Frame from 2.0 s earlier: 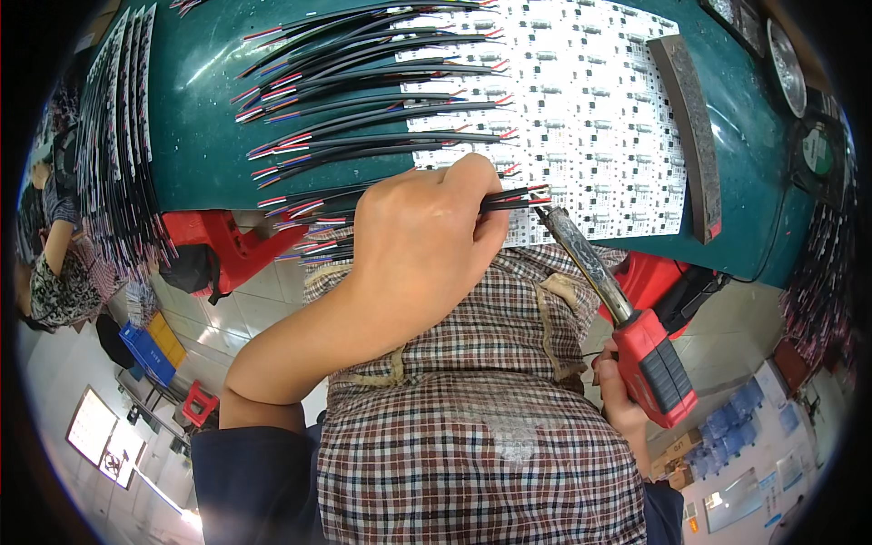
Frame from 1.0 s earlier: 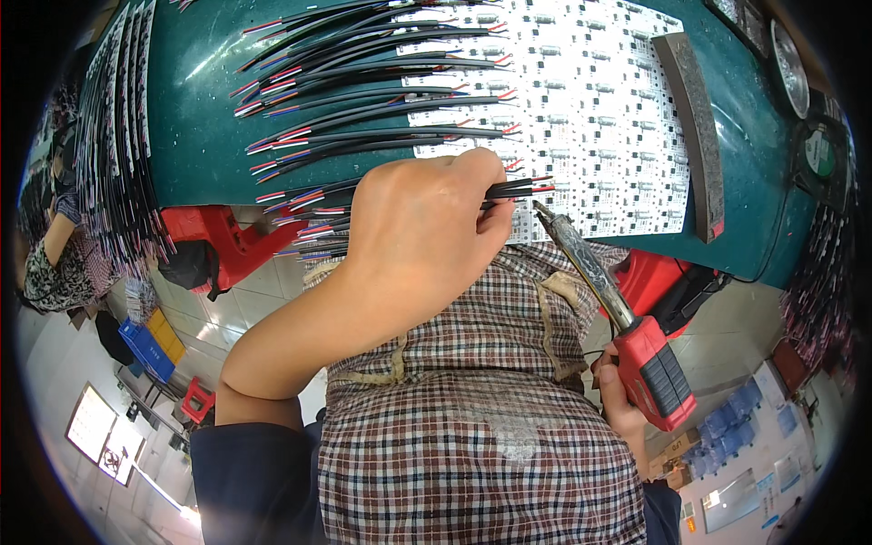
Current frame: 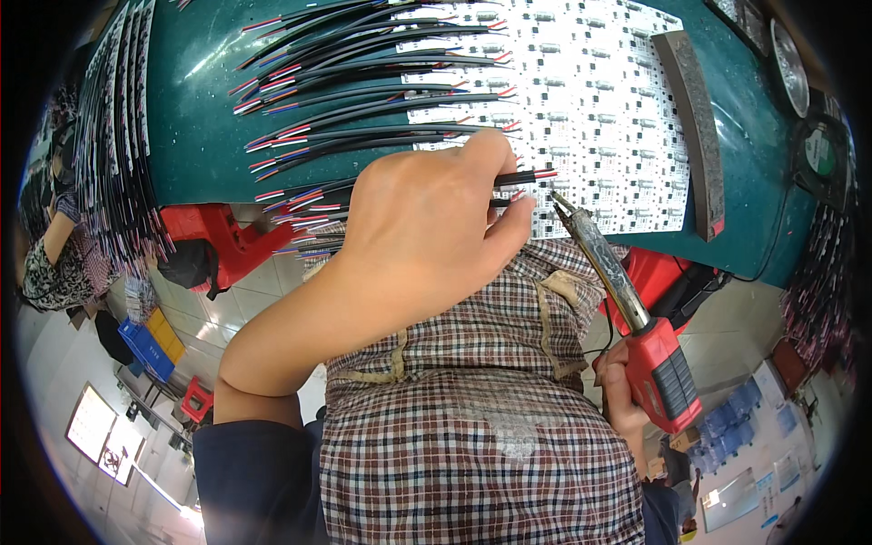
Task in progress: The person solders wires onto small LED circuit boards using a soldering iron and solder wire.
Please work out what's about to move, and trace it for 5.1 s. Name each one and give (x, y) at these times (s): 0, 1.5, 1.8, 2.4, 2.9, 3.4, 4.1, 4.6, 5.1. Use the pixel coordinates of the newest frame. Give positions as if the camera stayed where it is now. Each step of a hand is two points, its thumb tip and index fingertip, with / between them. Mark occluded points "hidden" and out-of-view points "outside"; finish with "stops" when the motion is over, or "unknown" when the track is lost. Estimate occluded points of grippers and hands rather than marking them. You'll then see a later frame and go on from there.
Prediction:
red soldering gun: (647, 337) (621, 331) (627, 336) (621, 338) (626, 341) (619, 341) (706, 313) (724, 303) (736, 294)
black wires with red and white tips: (500, 180) (480, 236) (480, 236) (481, 224) (485, 214) (489, 210) (470, 139) outside outside
left hand: (507, 197)/(490, 185) (493, 235)/(485, 227) (493, 234)/(485, 228) (502, 228)/(481, 221) (497, 226)/(480, 217) (494, 226)/(479, 217) (438, 136)/(444, 129) outside outside
right hand: (595, 370)/(602, 356) (580, 372)/(595, 351) (583, 373)/(598, 354) (582, 377)/(595, 358) (584, 379)/(599, 358) (580, 380)/(592, 361) (658, 342)/(667, 320) (675, 336)/(686, 309) (684, 321)/(693, 287)

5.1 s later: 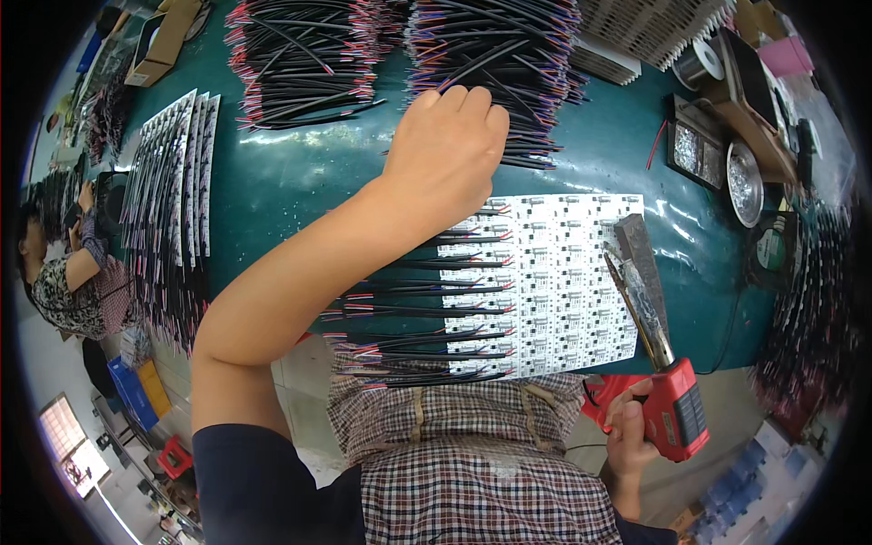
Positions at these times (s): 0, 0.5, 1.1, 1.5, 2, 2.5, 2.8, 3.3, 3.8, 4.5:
red soldering gun: (669, 375) (674, 373) (679, 368) (676, 360) (664, 338) (636, 323) (632, 320) (650, 323) (641, 313) (645, 327)
bundle of black wires with blue and orange tips: (510, 150) (513, 161) (415, 100) (444, 74) (479, 155) (498, 212) (500, 214) (507, 215) (507, 210) (500, 197)
left hand: (470, 157)/(486, 132) (484, 158)/(494, 133) (443, 75)/(456, 65) (483, 70)/(487, 66) (499, 172)/(485, 164) (508, 220)/(488, 212) (509, 223)/(488, 215) (509, 226)/(490, 215) (504, 227)/(491, 211) (507, 215)/(496, 201)
right hand: (627, 400)/(635, 375) (629, 402)/(640, 371) (633, 399)/(646, 371) (630, 393)/(641, 369) (622, 381)/(634, 353) (601, 373)/(608, 355) (600, 367)/(605, 365) (611, 368)/(617, 359) (607, 369)/(616, 351) (609, 377)/(618, 359)

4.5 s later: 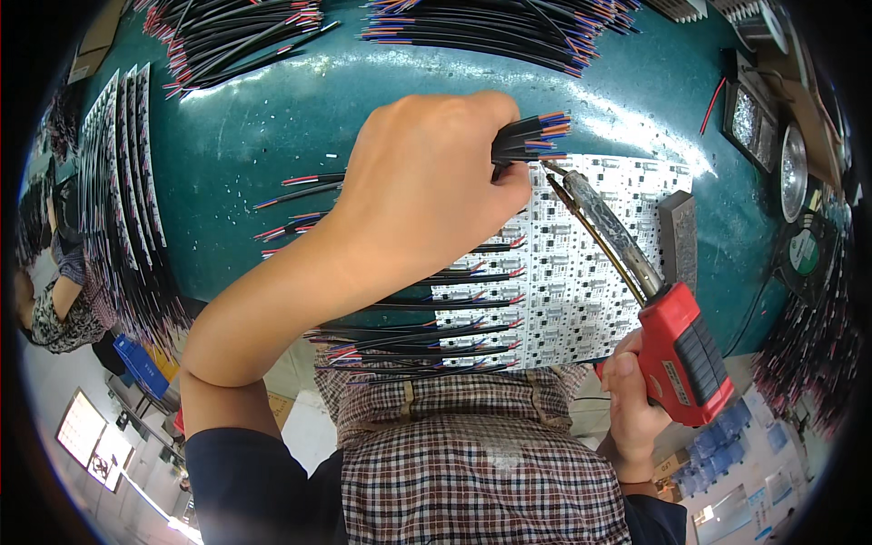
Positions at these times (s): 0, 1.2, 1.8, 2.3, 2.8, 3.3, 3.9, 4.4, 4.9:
red soldering gun: (664, 304) (681, 323) (648, 321) (643, 313) (649, 320) (642, 323) (652, 327) (662, 338) (633, 339)
bundle of black wires with blue and orange tips: (501, 146) (432, 44) (499, 197) (510, 197) (502, 181) (509, 184) (515, 189) (467, 110) (497, 238)
left hand: (510, 161)/(495, 142) (457, 51)/(463, 14) (518, 195)/(498, 182) (518, 197)/(499, 185) (513, 191)/(501, 172) (514, 197)/(504, 176) (508, 197)/(511, 172) (465, 126)/(491, 89) (503, 235)/(501, 220)
right hand: (618, 355)/(630, 335) (625, 365)/(638, 348) (606, 366)/(617, 350) (596, 366)/(610, 349) (607, 364)/(618, 360) (598, 368)/(611, 360) (607, 370)/(620, 352) (614, 373)/(626, 357) (585, 384)/(597, 365)

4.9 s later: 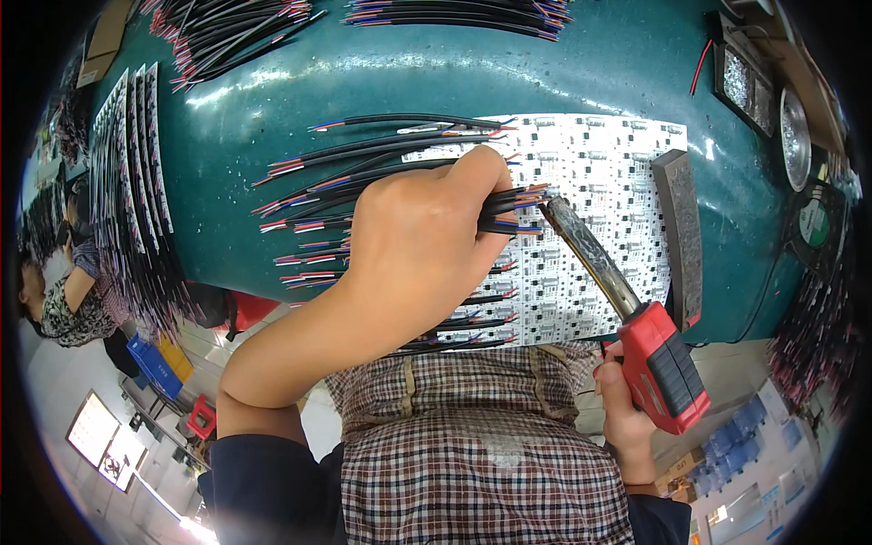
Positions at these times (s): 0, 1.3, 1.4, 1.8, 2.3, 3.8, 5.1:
red soldering gun: (642, 323) (635, 326) (644, 328) (656, 328) (663, 337) (631, 333) (641, 339)
bundle of black wires with blue and orange tips: (488, 211) (492, 197) (492, 196) (488, 186) (440, 195) (483, 223) (485, 218)
left hand: (495, 209)/(490, 192) (497, 197)/(486, 186) (495, 200)/(485, 187) (491, 198)/(486, 174) (451, 169)/(453, 142) (497, 221)/(480, 209) (492, 217)/(477, 206)
right hand: (593, 372)/(605, 351) (589, 372)/(599, 350) (592, 373)/(601, 352) (607, 363)/(614, 360) (612, 370)/(619, 361) (582, 376)/(594, 354) (599, 371)/(602, 375)

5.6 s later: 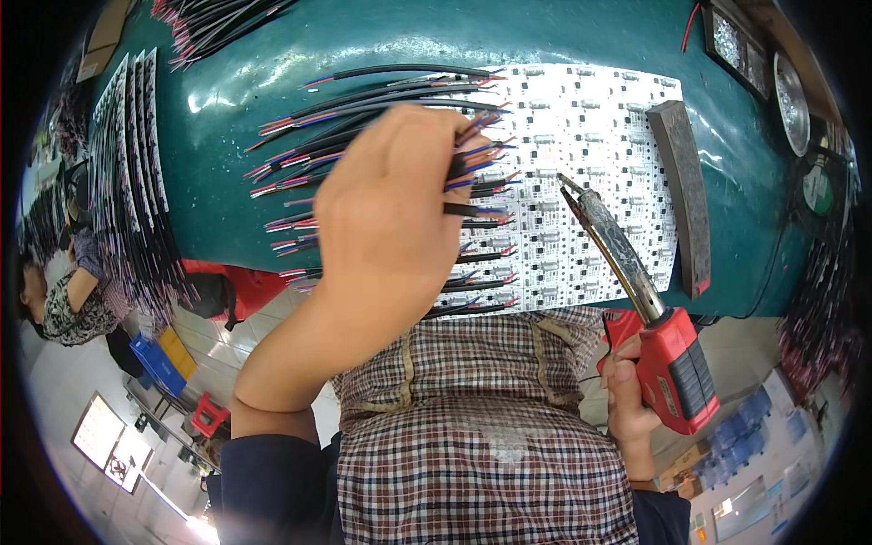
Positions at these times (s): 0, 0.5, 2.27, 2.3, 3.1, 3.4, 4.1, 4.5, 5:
red soldering gun: (662, 328) (636, 334) (641, 332) (644, 332) (626, 346) (616, 335) stops
bundle of black wires with blue and orange tips: (454, 170) (481, 225) (489, 206) (489, 207) (478, 244) (481, 243) (486, 237) stops
left hand: (455, 155)/(457, 139) (503, 215)/(485, 205) (496, 207)/(480, 197) (497, 207)/(482, 195) (499, 229)/(486, 225) (502, 228)/(486, 224) stops
right hand: (613, 361)/(618, 355) (587, 375)/(599, 351) (591, 370)/(601, 347) (591, 369)/(601, 348) (581, 379)/(594, 359) stops

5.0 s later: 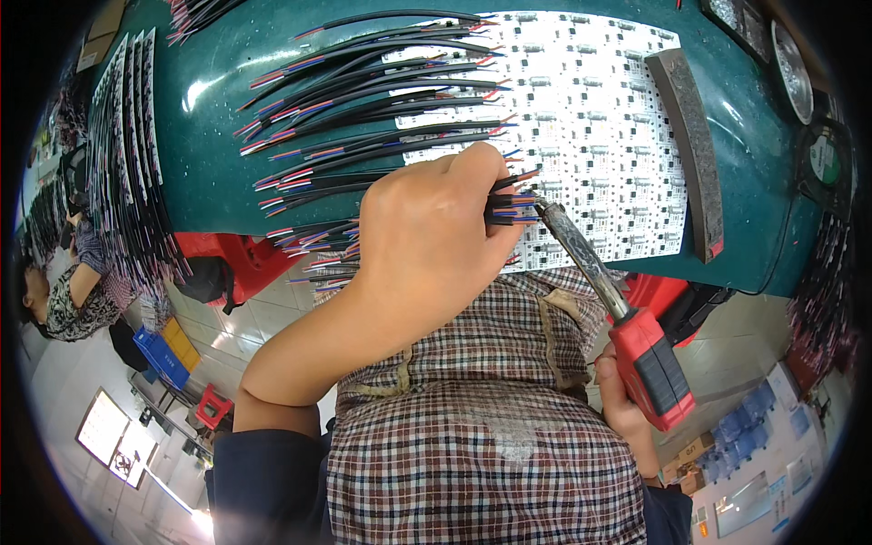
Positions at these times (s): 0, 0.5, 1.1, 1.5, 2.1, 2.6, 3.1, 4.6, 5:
red soldering gun: (631, 327) (648, 332) (681, 323) (680, 324) (634, 342) (621, 327) (628, 333) (644, 346) (630, 350)
bundle of black wires with blue and orange tips: (495, 204) (497, 204) (123, 233) (176, 159) (481, 236) (485, 226) (486, 219) (441, 195) (484, 255)
left hand: (505, 197)/(488, 188) (503, 197)/(486, 190) (82, 163)/(137, 95) (191, 108)/(207, 86) (495, 229)/(489, 218) (488, 221)/(484, 212) (491, 217)/(486, 206) (469, 170)/(474, 139) (495, 251)/(493, 238)
right hand: (588, 364)/(603, 344) (596, 368)/(608, 346) (623, 357)/(628, 339) (621, 356)/(626, 340) (589, 376)/(602, 354) (583, 366)/(593, 349) (586, 369)/(599, 351) (592, 378)/(604, 358) (587, 385)/(601, 363)

